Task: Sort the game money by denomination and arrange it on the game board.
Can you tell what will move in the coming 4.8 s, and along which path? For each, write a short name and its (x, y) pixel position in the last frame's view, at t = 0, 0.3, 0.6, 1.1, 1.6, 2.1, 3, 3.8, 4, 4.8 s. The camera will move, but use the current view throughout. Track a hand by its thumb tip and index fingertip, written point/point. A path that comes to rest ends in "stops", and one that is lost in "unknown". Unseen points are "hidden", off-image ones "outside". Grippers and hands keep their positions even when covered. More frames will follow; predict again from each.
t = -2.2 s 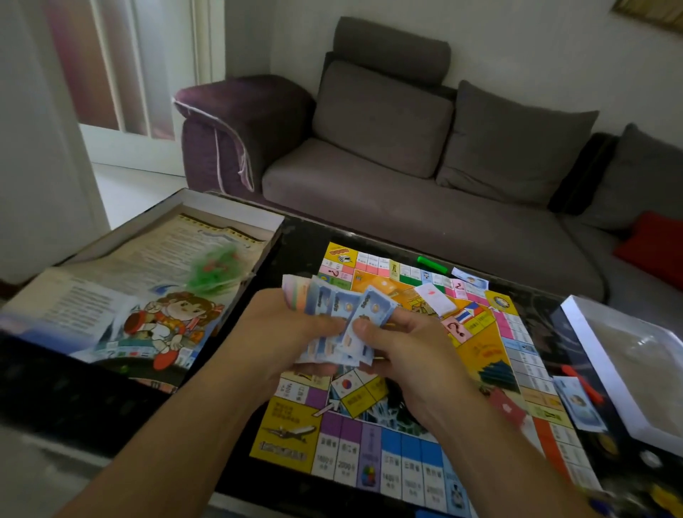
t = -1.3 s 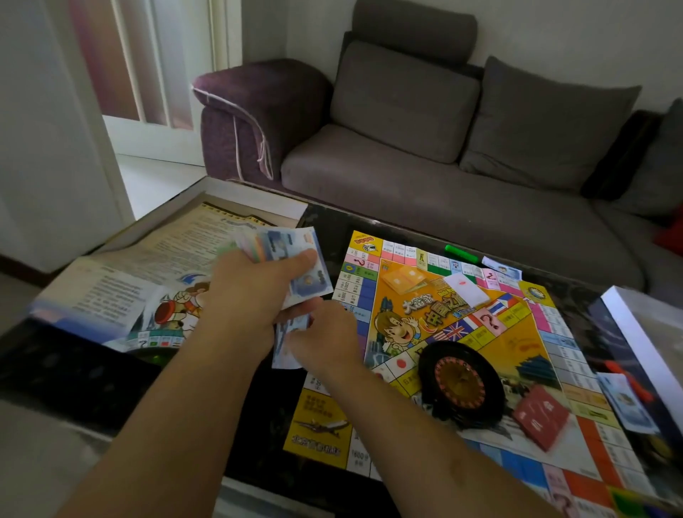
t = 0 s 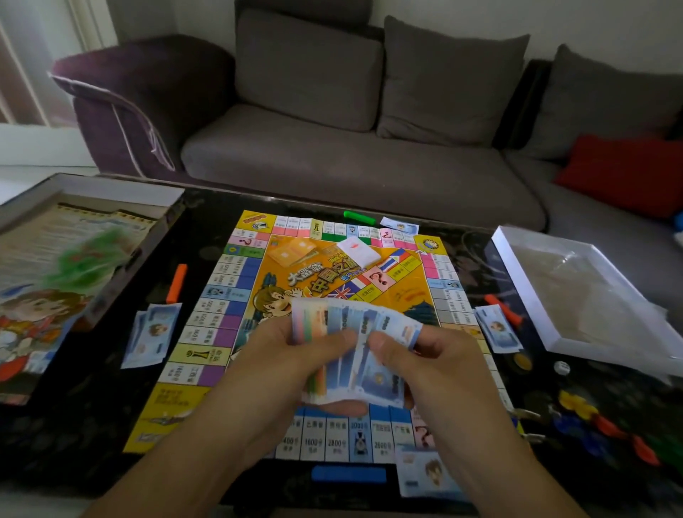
multicolored stack of play money: (347, 350) (351, 351) (344, 354) (321, 353) (332, 367) (332, 374) (343, 379) (343, 365) (348, 365) (316, 341)
blue-topped bundle of play money: hidden hidden hidden (397, 351) (402, 365) (415, 450) (416, 390) (502, 313) (521, 309) (395, 342)
orange play banknote: hidden hidden hidden hidden (361, 373) (421, 483) (420, 463) stops
orange play banknote: hidden hidden hidden hidden hidden hidden (375, 386) (492, 331) stops
left hand: (358, 340)/(363, 327) (363, 353)/(360, 334) (357, 356)/(360, 337) (347, 354)/(348, 339) (372, 374)/(374, 359) (352, 375)/(361, 353) (387, 392)/(383, 365) (366, 360)/(370, 347) (369, 360)/(371, 342) (360, 327)/(354, 322)
right hand: (376, 334)/(366, 335) (377, 339)/(368, 332) (374, 339)/(363, 334) (388, 332)/(376, 318) (385, 353)/(375, 345) (422, 462)/(413, 443) (398, 376)/(390, 373) (501, 319)/(509, 323) (505, 308)/(512, 314) (373, 335)/(372, 345)

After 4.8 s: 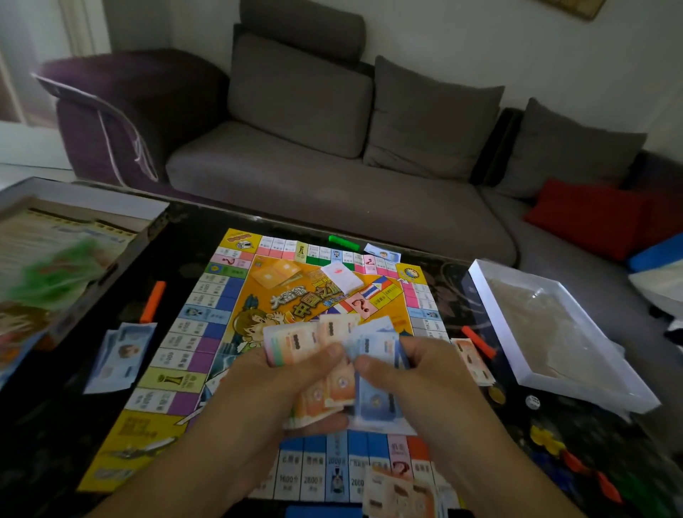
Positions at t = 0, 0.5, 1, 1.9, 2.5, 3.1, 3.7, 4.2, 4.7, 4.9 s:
multicolored stack of play money: (299, 368) (269, 295) (273, 298) (150, 326) (47, 287) (206, 327) (311, 367) (319, 375) (307, 369) (302, 368)
blue-topped bundle of play money: (378, 372) (399, 231) (388, 244) (234, 318) (141, 344) (271, 322) (363, 371) (379, 376) (382, 368) (389, 368)
orange play banknote: (339, 361) (388, 242) (375, 251) stops
orange play banknote: hidden hidden hidden (196, 325) (117, 364) (101, 368) stops
left hand: (344, 356)/(338, 349) (284, 278)/(278, 282) (295, 284)/(289, 293) (206, 312)/(204, 306) (45, 277)/(50, 255) (246, 325)/(247, 308) (342, 367)/(352, 342) (348, 371)/(361, 359) (336, 365)/(337, 347) (335, 369)/(332, 345)
right hand: (356, 363)/(355, 373) (398, 238)/(409, 236) (391, 247)/(393, 252) (213, 306)/(215, 320) (121, 333)/(140, 341) (254, 299)/(254, 300) (343, 352)/(333, 336) (360, 357)/(349, 340) (363, 352)/(351, 336) (370, 352)/(357, 339)

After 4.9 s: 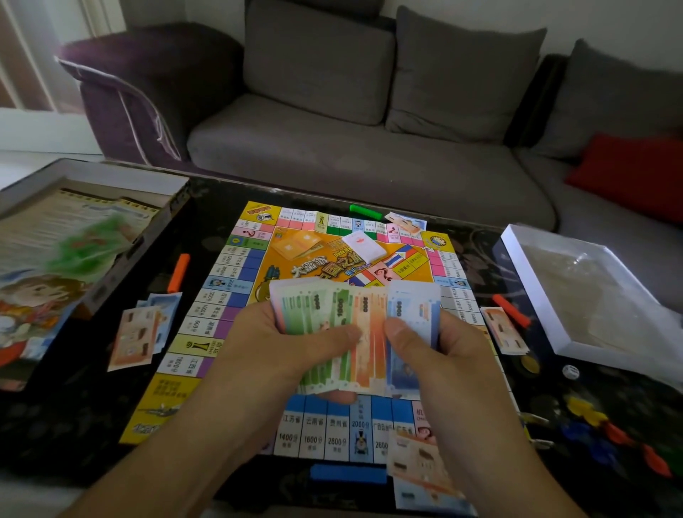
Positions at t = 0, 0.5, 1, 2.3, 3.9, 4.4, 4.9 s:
multicolored stack of play money: (320, 336) (318, 330) (322, 338) (351, 385) (312, 324) (297, 291) (284, 261)
blue-topped bundle of play money: (412, 336) (423, 332) (438, 349) (441, 399) (404, 287) (417, 209) (397, 204)
green play banknote: hidden (360, 336) (385, 344) (419, 457) stops
green play banknote: hidden hidden hidden (385, 370) (506, 330) stops
green play banknote: hidden hidden hidden hidden (366, 294) (401, 215) (401, 217)
left hand: (354, 337)/(350, 313) (353, 334)/(350, 311) (357, 339)/(354, 318) (399, 400)/(396, 379) (353, 303)/(350, 305) unknown
right hand: (391, 320)/(378, 307) (403, 315)/(392, 304) (418, 336)/(419, 326) (422, 390)/(414, 361) (392, 292)/(393, 289) (421, 209)/(420, 210) (383, 207)/(381, 201)

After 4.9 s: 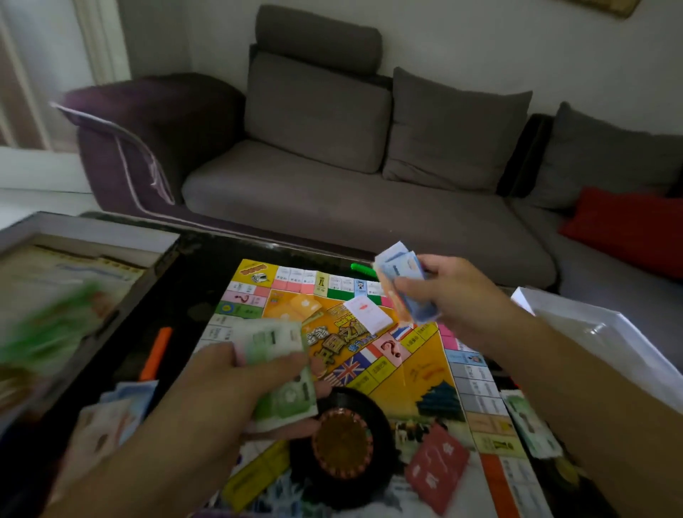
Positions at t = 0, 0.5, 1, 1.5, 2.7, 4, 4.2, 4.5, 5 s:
multicolored stack of play money: (275, 374) (155, 479) (8, 426) outside outside outside outside outside outside
blue-topped bundle of play money: (408, 283) (267, 465) (193, 425) (117, 436) outside outside outside (443, 516) outside
green play banknote: hidden (213, 450) (160, 405) (77, 463) (88, 454) stops
left hand: (321, 357)/(314, 344) (220, 467)/(238, 418) (40, 382)/(57, 388) outside/(9, 332) outside/(419, 513) outside/(389, 500) outside/(382, 487) outside/(386, 496) outside/(391, 510)
right hand: (392, 286)/(389, 277) (243, 438)/(224, 421) (173, 419)/(163, 435) (126, 433)/(120, 456) (408, 491)/(389, 459) (423, 497)/(400, 451) (426, 491)/(407, 445) (425, 492)/(403, 449) (423, 497)/(400, 462)

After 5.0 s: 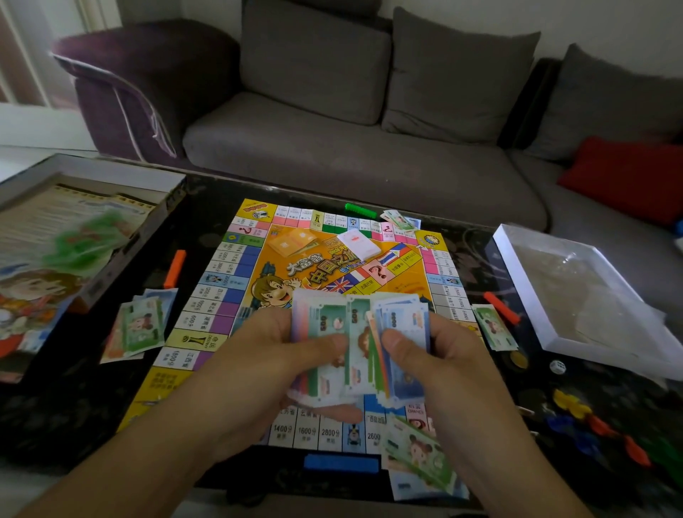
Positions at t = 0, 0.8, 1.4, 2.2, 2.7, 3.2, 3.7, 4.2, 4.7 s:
multicolored stack of play money: (323, 347) (315, 342) (332, 362) (319, 365) (320, 363) (348, 385) (339, 365) (352, 346) (364, 357)
blue-topped bundle of play money: (401, 348) (390, 359) (431, 373) (422, 428) (432, 412) (460, 397) (471, 389) (437, 349) (432, 361)
teal play banknotes: hidden hidden (384, 356) (404, 450) (412, 454) stops
left hand: (348, 344)/(362, 334) (352, 341)/(348, 324) (366, 358)/(364, 353) (342, 369)/(346, 346) (345, 364)/(349, 341) (374, 389)/(376, 364) (375, 373)/(374, 343) (385, 356)/(383, 329) (383, 364)/(396, 344)
right hand: (387, 331)/(372, 312) (377, 342)/(365, 330) (417, 359)/(403, 353) (415, 438)/(413, 400) (426, 421)/(434, 431) (452, 379)/(431, 370) (463, 371)/(446, 356) (429, 337)/(414, 321) (421, 346)/(403, 334)

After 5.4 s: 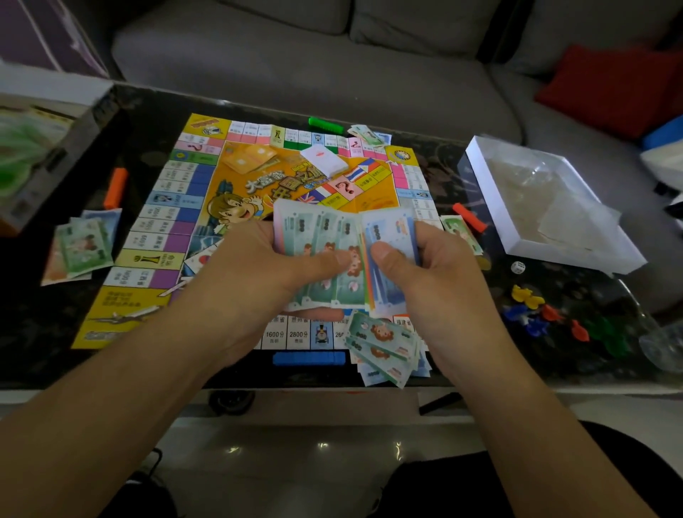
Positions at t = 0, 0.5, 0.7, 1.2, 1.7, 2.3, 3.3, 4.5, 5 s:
multicolored stack of play money: (318, 256) (303, 262) (295, 252) (292, 245) (298, 244) (271, 235) (271, 238) hidden (225, 162)
blue-topped bundle of play money: (391, 256) (399, 255) (494, 200) (468, 212) (502, 194) (342, 239) (349, 243) (380, 130) (390, 112)
teal play banknotes: (347, 262) (350, 257) (455, 205) (455, 234) (462, 231) stops
teal play banknotes: hidden hidden hidden hidden hidden hidden (307, 245) (362, 127) (361, 118)
left hand: (349, 260)/(351, 241) (344, 247)/(352, 250) (327, 238)/(335, 247) (326, 232)/(328, 235) (332, 237)/(334, 234) (306, 232)/(315, 218) (309, 233)/(301, 224) unknown
right hand: (377, 241)/(363, 228) (389, 239)/(372, 232) (475, 187)/(468, 188) (462, 217)/(468, 216) (488, 180)/(480, 181) (324, 211)/(312, 211) (335, 224)/(319, 215) (379, 127)/(381, 128) (377, 102)/(380, 113)

